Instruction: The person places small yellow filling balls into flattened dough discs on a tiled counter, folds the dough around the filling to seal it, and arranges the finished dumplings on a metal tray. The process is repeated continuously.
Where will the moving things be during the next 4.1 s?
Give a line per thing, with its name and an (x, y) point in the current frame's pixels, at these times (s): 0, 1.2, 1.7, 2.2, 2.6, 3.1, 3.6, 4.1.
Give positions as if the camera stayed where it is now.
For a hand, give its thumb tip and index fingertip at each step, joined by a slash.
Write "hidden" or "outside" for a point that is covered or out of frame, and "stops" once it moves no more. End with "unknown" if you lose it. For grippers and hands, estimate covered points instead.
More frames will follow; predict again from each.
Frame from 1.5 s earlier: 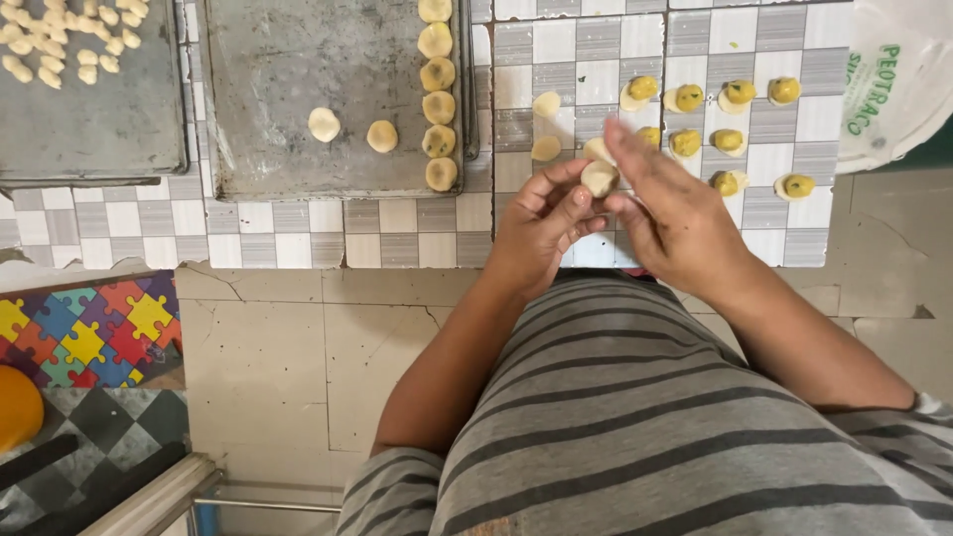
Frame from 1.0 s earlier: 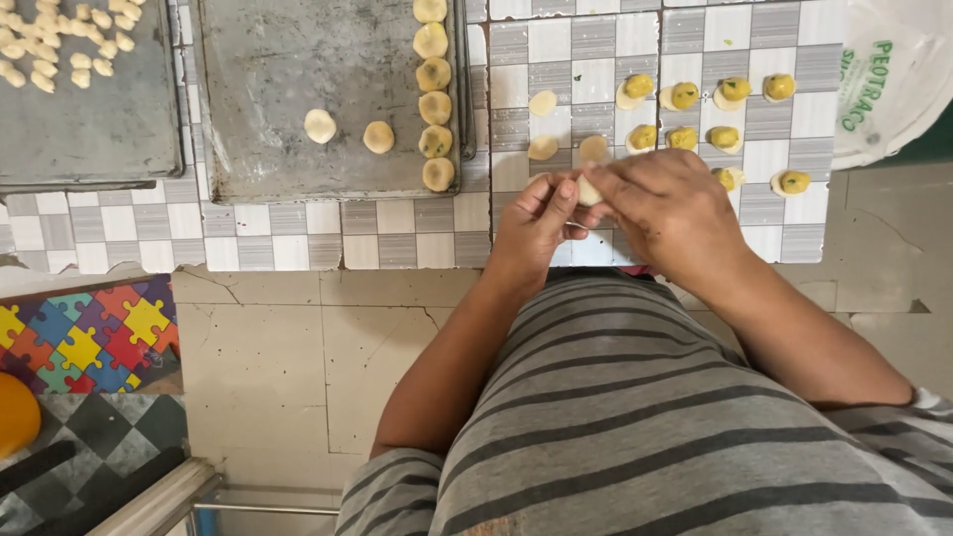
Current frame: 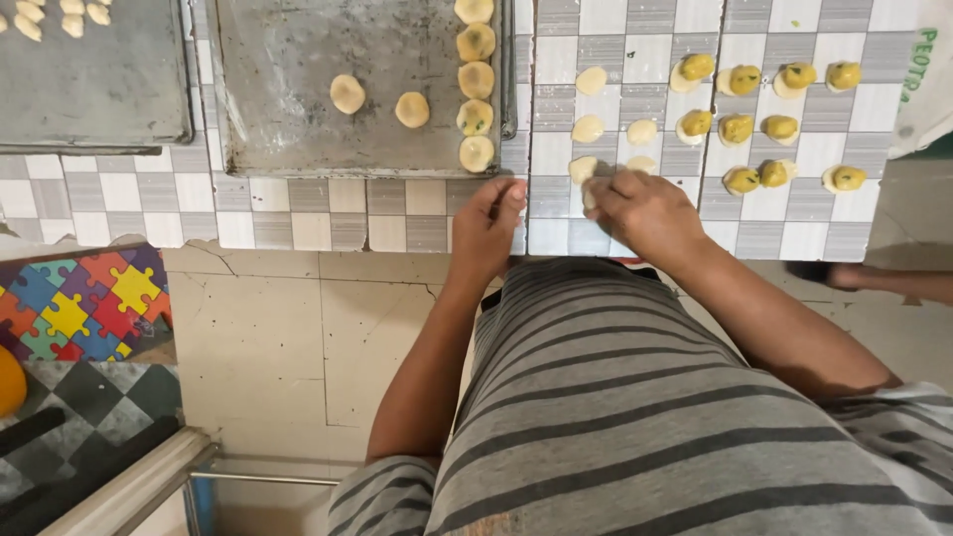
filled dough dumpling: (594, 194) (567, 212) (584, 205) (617, 199) (617, 215) (489, 188) (289, 121) (295, 123)
left hand: (521, 188)/(522, 184) (459, 220)/(469, 210) (507, 219)/(512, 205) (578, 191)/(584, 181) (585, 203)/(600, 180) (465, 176)/(472, 168) (273, 188)/(273, 117) (288, 163)/(295, 116)
right hand: (587, 213)/(594, 190) (546, 171)/(588, 86) (586, 199)/(608, 71) (754, 170)/(789, 63) (793, 201)/(805, 103) (739, 205)/(730, 109) (631, 206)/(618, 114) (713, 163)/(724, 93)

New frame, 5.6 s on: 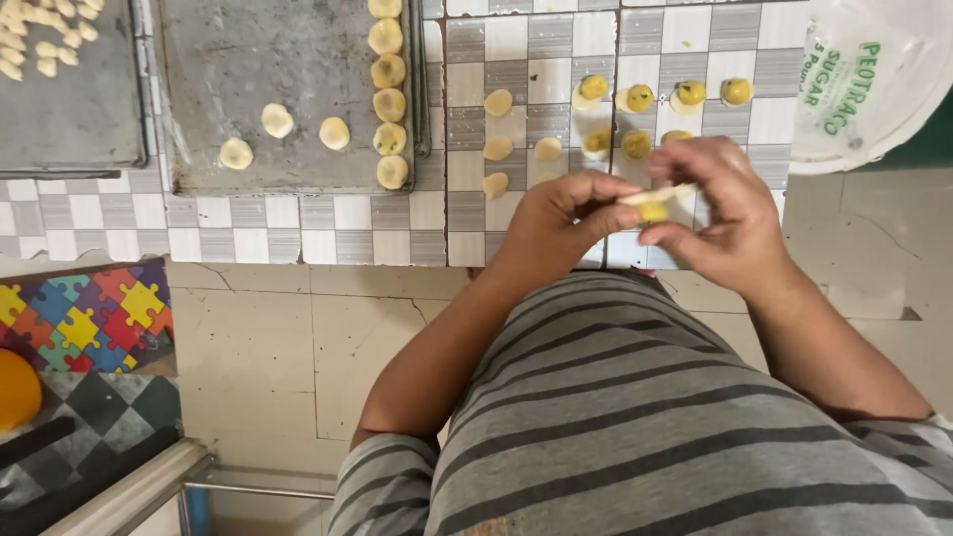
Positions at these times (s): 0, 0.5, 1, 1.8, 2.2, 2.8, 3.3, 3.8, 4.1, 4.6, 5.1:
filled dough dumpling: (654, 203) (621, 204) (588, 201) (590, 197) (584, 187) (565, 189) (553, 190) (554, 195) (550, 194) (548, 204) (574, 215)
left hand: (640, 215)/(641, 186) (620, 236)/(603, 185) (608, 216)/(589, 172) (587, 215)/(577, 177) (570, 205)/(574, 185) (556, 221)/(550, 181) (538, 195)/(546, 158) (554, 208)/(553, 173) (535, 197)/(554, 180) (534, 185)/(565, 206) (521, 198)/(529, 214)
right hand: (629, 233)/(643, 176) (615, 219)/(627, 175) (620, 214)/(598, 196) (625, 191)/(611, 167) (594, 178)/(587, 175) (579, 191)/(571, 178) (565, 190)/(544, 189) (554, 199)/(553, 179) (557, 202)/(554, 194) (549, 214)/(553, 203) (569, 223)/(582, 208)

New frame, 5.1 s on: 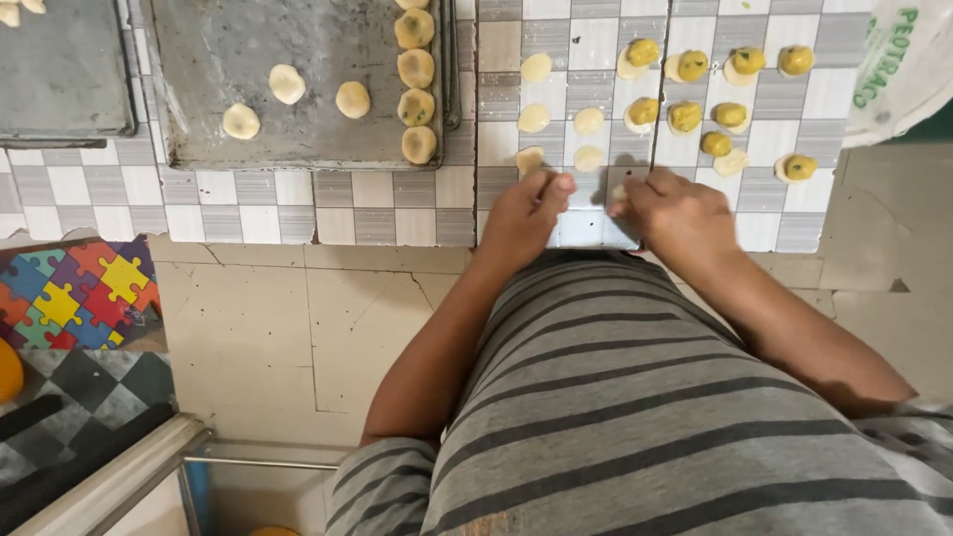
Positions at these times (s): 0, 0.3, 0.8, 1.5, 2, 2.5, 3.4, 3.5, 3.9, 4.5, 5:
filled dough dumpling: (619, 194) (612, 195) (613, 193) (614, 191) (610, 196) (523, 222) (326, 11) stops
filled dough dumpling: (730, 115) (730, 115) (730, 115) (730, 115) (730, 115) (730, 115) (730, 115) (730, 115) (730, 115) (729, 119) (784, 159)
left hand: (570, 176)/(571, 192) (532, 176)/(547, 191) (510, 184)/(533, 185) (501, 192)/(522, 190) (533, 211)/(538, 202) (527, 245)/(516, 198) (364, 53)/outside (369, 57)/(327, 0) (352, 47)/outside (561, 149)/(536, 84) (778, 180)/(794, 121)
right hand: (615, 202)/(630, 186) (605, 214)/(616, 188) (590, 152)/(617, 80) (623, 200)/(628, 167) (617, 208)/(614, 182) (527, 241)/(524, 213) (536, 229)/(532, 193) (538, 231)/(536, 195) (750, 147)/(751, 111) (724, 136)/(746, 124) (775, 165)/(800, 129)

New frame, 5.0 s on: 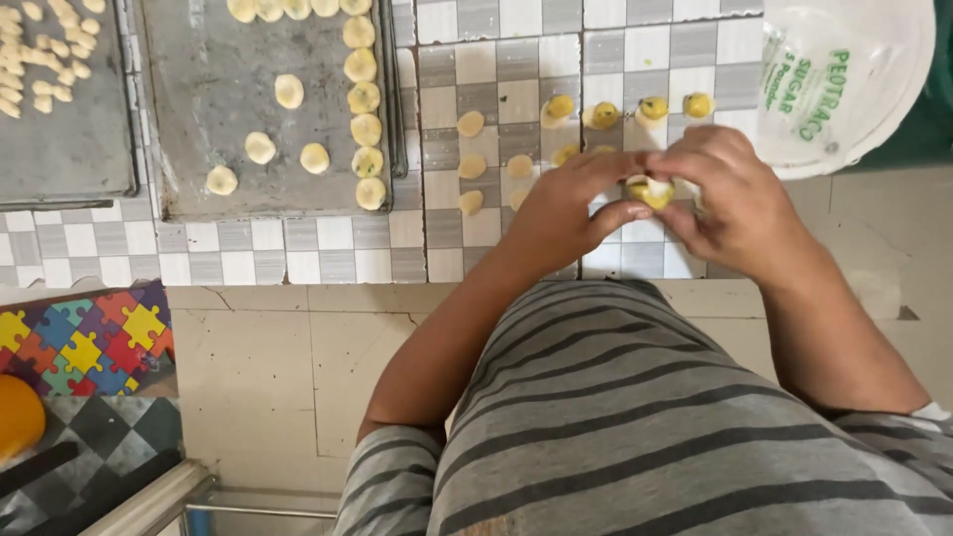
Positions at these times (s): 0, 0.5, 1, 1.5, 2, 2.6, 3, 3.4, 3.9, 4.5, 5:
filled dough dumpling: (649, 191) (583, 182) (495, 193) (473, 205) (482, 217) (517, 199) (516, 199) (522, 204) (506, 214) stops
left hand: (646, 208)/(652, 158) (568, 212)/(564, 171) (475, 222)/(468, 196) (461, 220)/(448, 188) (487, 229)/(481, 198) (500, 244)/(499, 202) (508, 207)/(514, 183) (506, 207)/(518, 182) (495, 211)/(516, 203) (505, 218)/(524, 213) (503, 204)/(524, 229)
right hand: (650, 196)/(655, 164) (593, 189)/(594, 155) (501, 203)/(512, 153) (496, 204)/(490, 174) (527, 215)/(489, 202) (524, 213)/(522, 185) (493, 225)/(503, 164) (513, 225)/(517, 176) (508, 231)/(499, 195) (514, 233)/(515, 208) (498, 235)/(506, 195)

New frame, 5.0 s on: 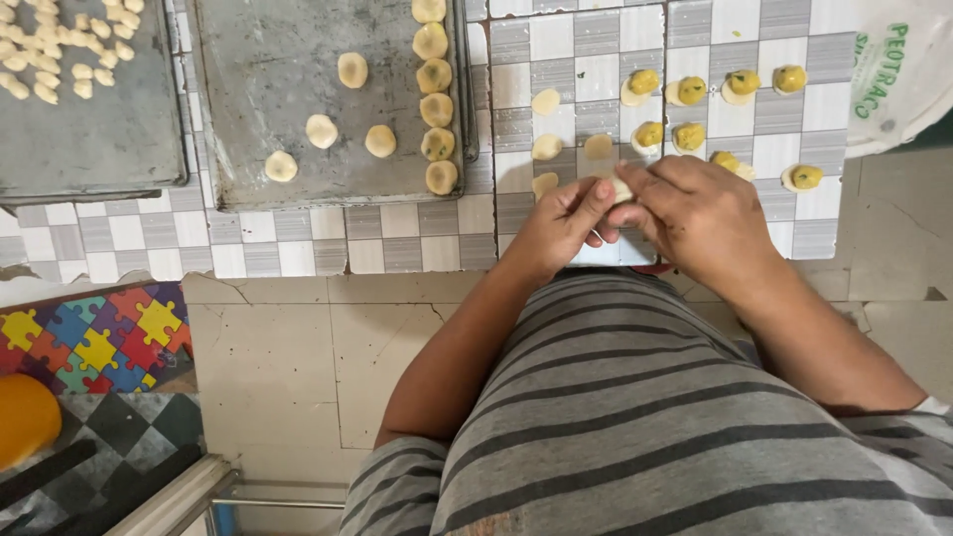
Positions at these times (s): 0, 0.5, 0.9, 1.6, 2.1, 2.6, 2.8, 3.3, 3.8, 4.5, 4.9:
filled dough dumpling: (619, 189) (645, 191) (759, 222) (769, 214) (769, 214) (770, 214) (771, 211) (629, 192) (450, 169) (238, 103) (247, 105)
filled dough dumpling: (804, 177) (804, 177) (804, 177) (804, 177) (804, 177) (804, 177) (804, 177) (804, 173) (802, 178) (838, 197) (587, 180)
left hand: (610, 182)/(624, 209) (635, 180)/(641, 200) (663, 189)/(668, 184) (666, 184)/(663, 174) (661, 187)/(656, 174) (731, 210)/(732, 193) (754, 217)/(765, 183) (767, 199)/(761, 208) (437, 178)/(429, 161) (283, 130)/(242, 98) (385, 144)/(363, 88)
right hand: (611, 215)/(620, 171) (640, 210)/(650, 174) (763, 212)/(775, 222) (792, 178)/(830, 132) (737, 170)/(847, 89) (758, 219)/(839, 98) (823, 183)/(846, 116) (797, 194)/(797, 153) (801, 201)/(799, 156) (824, 208)/(829, 183) (576, 209)/(585, 165)

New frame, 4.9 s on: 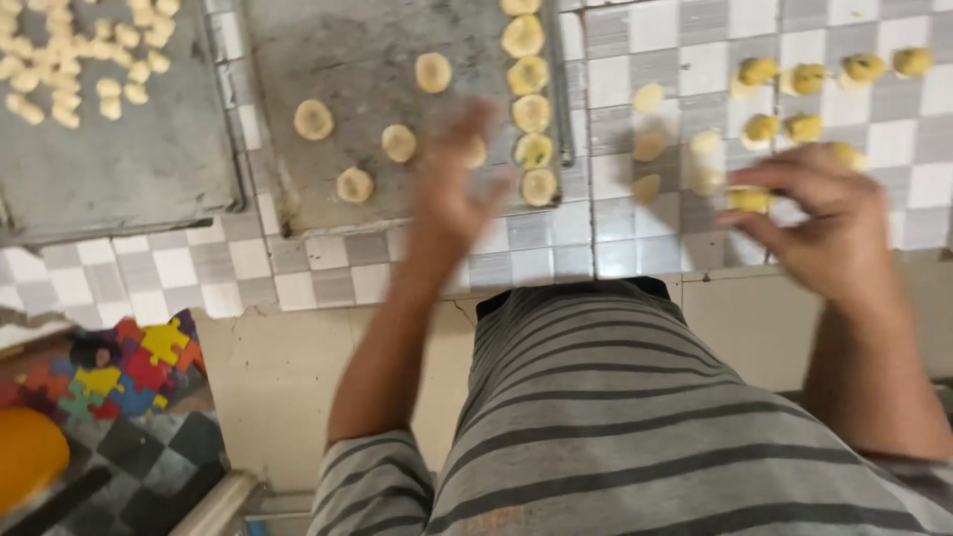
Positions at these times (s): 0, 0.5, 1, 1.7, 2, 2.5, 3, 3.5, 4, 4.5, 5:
filled dough dumpling: (748, 198) (823, 218) (918, 182) (914, 207) (879, 172) (878, 166) (908, 148) (816, 178) (790, 186) (871, 204) (908, 172)
left hand: (513, 170)/(489, 109) (798, 232)/(799, 202) (920, 217)/(895, 184) (877, 220)/(900, 185) (846, 196)/(857, 150) (869, 187)/(864, 146) (877, 232)/(887, 158) (781, 189)/(782, 153) (765, 177)/(780, 171) (850, 175)/(839, 202) (858, 167)/(840, 173)
right hand: (719, 226)/(736, 180) (830, 254)/(834, 186) (888, 195)/(921, 167) outside (855, 185)/(886, 146) (899, 193)/outside (882, 178)/(888, 131) (877, 172)/(868, 161) (839, 208)/(881, 146) (887, 217)/(894, 198) (868, 200)/(940, 135)

